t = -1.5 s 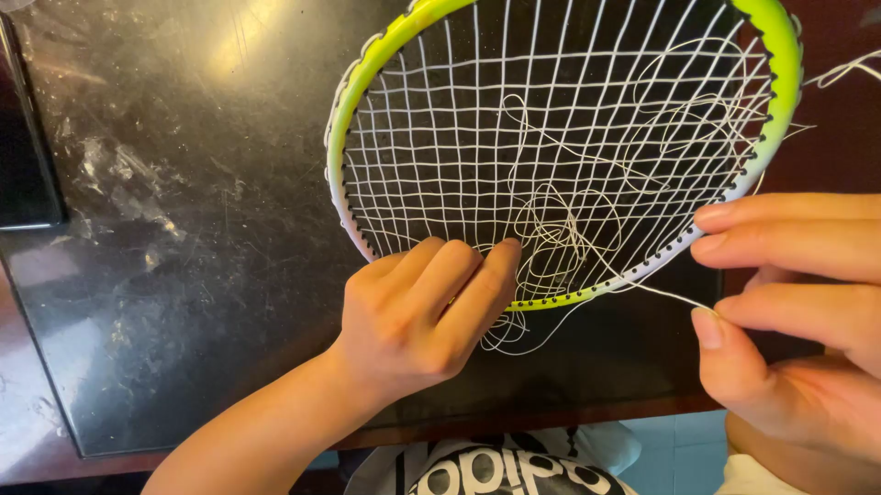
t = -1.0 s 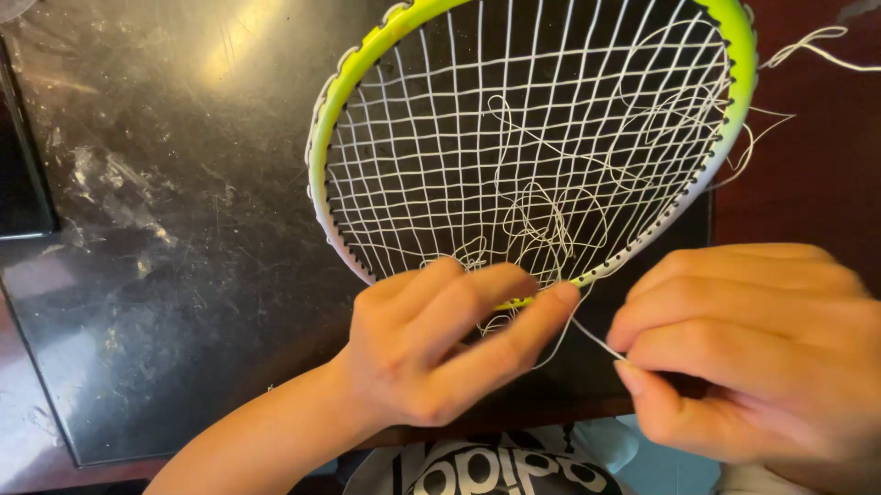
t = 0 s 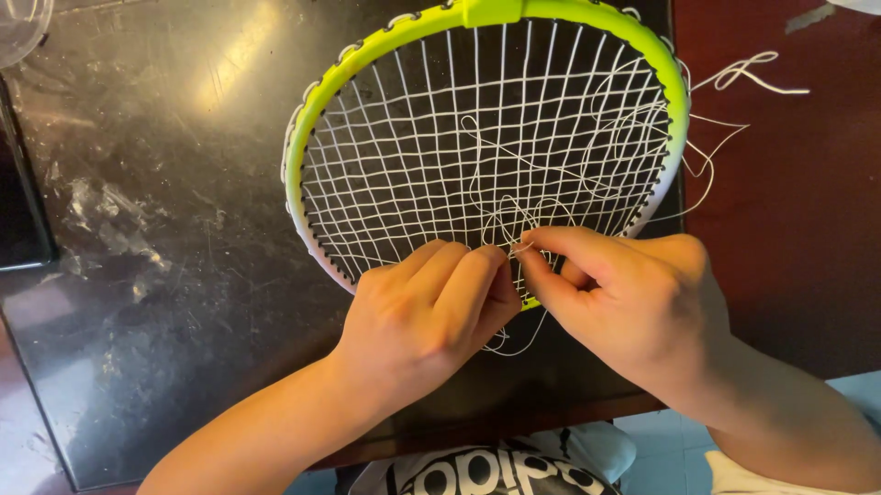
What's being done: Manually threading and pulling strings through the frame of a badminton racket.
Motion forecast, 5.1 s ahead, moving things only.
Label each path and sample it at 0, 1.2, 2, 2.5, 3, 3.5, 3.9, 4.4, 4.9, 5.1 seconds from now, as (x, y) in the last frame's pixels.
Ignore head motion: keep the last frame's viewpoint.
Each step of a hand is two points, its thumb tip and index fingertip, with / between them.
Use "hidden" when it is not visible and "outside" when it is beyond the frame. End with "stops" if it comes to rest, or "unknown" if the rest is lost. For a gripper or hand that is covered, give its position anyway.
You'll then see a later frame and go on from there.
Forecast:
left hand: (501, 283)/(493, 257) (506, 266)/(484, 272) (499, 280)/(479, 287) (501, 268)/(486, 258) (515, 282)/(507, 238) (517, 274)/(517, 246) (508, 266)/(509, 247) (535, 285)/(537, 240) (533, 289)/(540, 251) (531, 284)/(521, 263)
right hand: (531, 257)/(537, 239) (546, 259)/(551, 237) (539, 251)/(546, 230) (535, 251)/(529, 225) (561, 287)/(569, 270) (567, 271)/(563, 241) (557, 264)/(561, 241) (552, 271)/(559, 246) (561, 280)/(575, 266) (561, 276)/(574, 266)

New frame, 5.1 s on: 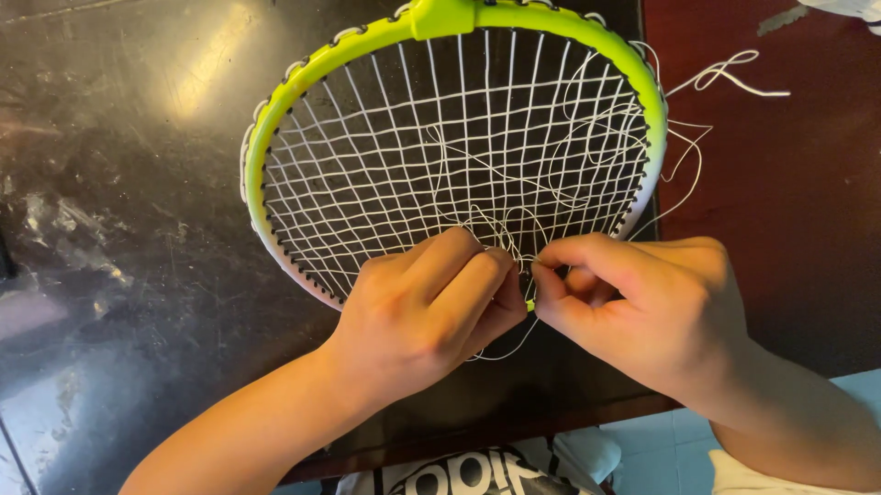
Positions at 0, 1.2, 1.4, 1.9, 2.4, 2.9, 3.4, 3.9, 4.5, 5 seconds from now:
neon yellow badminton racket: (454, 162) (458, 163) (447, 165) (447, 167) (447, 168) (448, 167) (455, 157) (447, 159) (431, 160) (428, 164)
loose white racket string: (516, 231) (519, 220) (521, 227) (535, 226) (525, 228) (528, 225) (527, 224) (531, 214) (530, 206) (527, 202)
left hand: (510, 285)/(499, 264) (519, 277)/(509, 245) (509, 268)/(500, 238) (522, 269)/(517, 243) (526, 300)/(553, 245) (532, 281)/(529, 257) (536, 286)/(539, 263) (529, 290)/(556, 236) (542, 275)/(541, 231) (539, 268)/(538, 227)
right hand: (542, 276)/(554, 266) (545, 256)/(549, 234) (552, 262)/(565, 258) (608, 275)/(631, 277) (581, 292)/(587, 274) (573, 272)/(573, 241) (558, 277)/(568, 257) (556, 272)/(570, 250) (564, 266)/(567, 242) (569, 241)/(569, 214)

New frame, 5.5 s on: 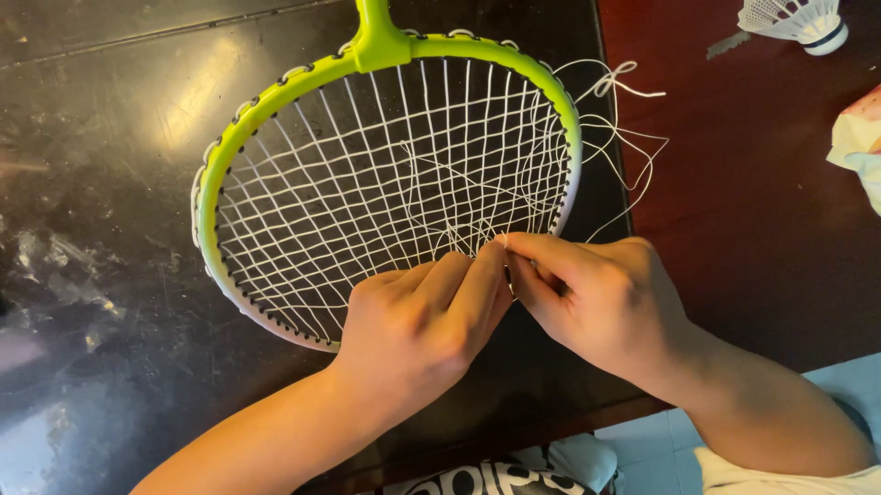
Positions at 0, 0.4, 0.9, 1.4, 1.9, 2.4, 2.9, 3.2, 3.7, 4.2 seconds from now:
loose white racket string: (479, 227) (473, 224) (473, 224) (483, 223) (496, 219) (490, 220) (493, 224) (499, 224) (490, 223) (489, 223)
left hand: (499, 286)/(489, 242) (494, 284)/(486, 242) (502, 277)/(487, 267) (508, 299)/(516, 245) (496, 277)/(504, 254) (503, 284)/(507, 258) (500, 285)/(507, 253) (487, 297)/(498, 264) (509, 285)/(512, 247) (509, 294)/(499, 265)
right hand: (518, 263)/(510, 237) (520, 264)/(517, 246) (523, 258)/(521, 241) (540, 290)/(550, 273) (542, 265)/(548, 237) (532, 251)/(550, 231) (530, 255)/(541, 233) (531, 247)/(540, 220) (533, 265)/(540, 239) (534, 260)/(545, 241)

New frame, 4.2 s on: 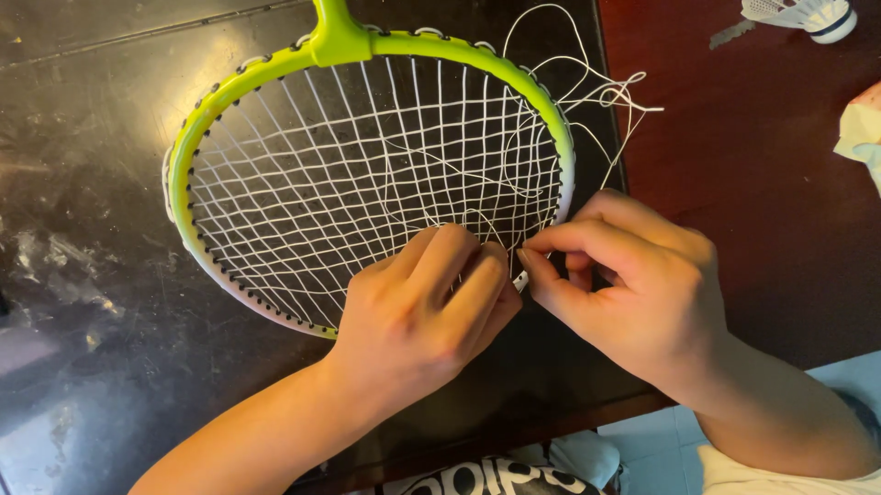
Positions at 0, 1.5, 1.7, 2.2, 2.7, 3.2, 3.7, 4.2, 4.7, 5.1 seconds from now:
neon yellow badminton racket: (372, 184) (355, 187) (354, 187) (357, 186) (358, 184) (364, 183) (369, 182) (361, 184) stops
left hand: (505, 292)/(494, 263) (496, 267)/(484, 249) (496, 270)/(486, 247) (504, 277)/(500, 241) (505, 282)/(513, 230) (507, 276)/(502, 250) (502, 283)/(497, 256) (514, 291)/(517, 258) (506, 290)/(508, 253) (507, 282)/(502, 259)
right hand: (532, 257)/(543, 238) (528, 239)/(552, 160) (528, 246)/(550, 161) (536, 247)/(559, 163) (544, 249)/(557, 177) (543, 248)/(553, 184) (547, 252)/(553, 208) (545, 264)/(548, 212) stops

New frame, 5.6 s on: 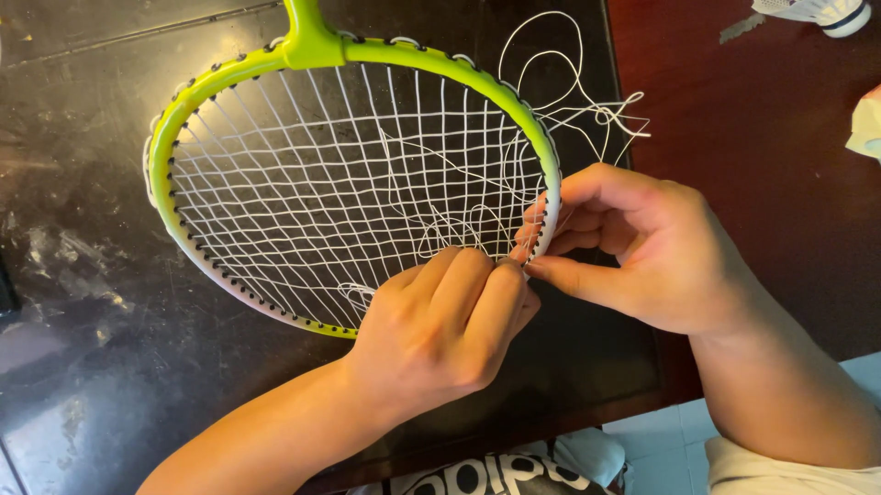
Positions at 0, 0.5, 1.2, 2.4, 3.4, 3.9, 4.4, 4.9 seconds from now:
left hand: (524, 287)/(494, 295) (517, 280)/(506, 254) (513, 275)/(507, 251) (515, 283)/(523, 246) (516, 294)/(520, 263) (522, 280)/(514, 264) (525, 281)/(499, 283) (517, 296)/(536, 243)
right hand: (545, 272)/(541, 217) (548, 264)/(540, 201) (551, 262)/(545, 195) (551, 270)/(551, 171) (551, 278)/(537, 195) (552, 273)/(539, 172) (556, 277)/(541, 192) (561, 268)/(535, 179)

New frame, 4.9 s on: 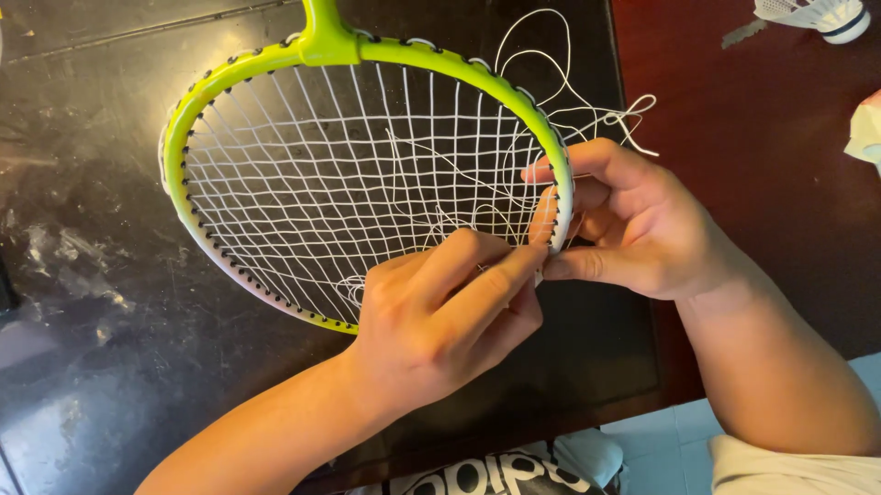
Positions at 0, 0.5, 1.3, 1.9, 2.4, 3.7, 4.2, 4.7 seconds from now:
loose white racket string: (489, 216) (486, 219) (480, 217) (480, 217) (479, 216) (470, 237) stops
left hand: (520, 292)/(539, 239) (506, 287)/(512, 247) (501, 284)/(512, 240) (498, 288)/(509, 243) (505, 289)/(519, 237) (212, 221)/(277, 226) (211, 216)/(270, 235) (437, 302)/(412, 275)
right hand: (563, 266)/(539, 176) (562, 267)/(546, 191) (561, 266)/(549, 193) (562, 266)/(555, 201) (560, 265)/(556, 214) (568, 255)/(566, 235) (576, 251)/(563, 233) (562, 283)/(549, 237)

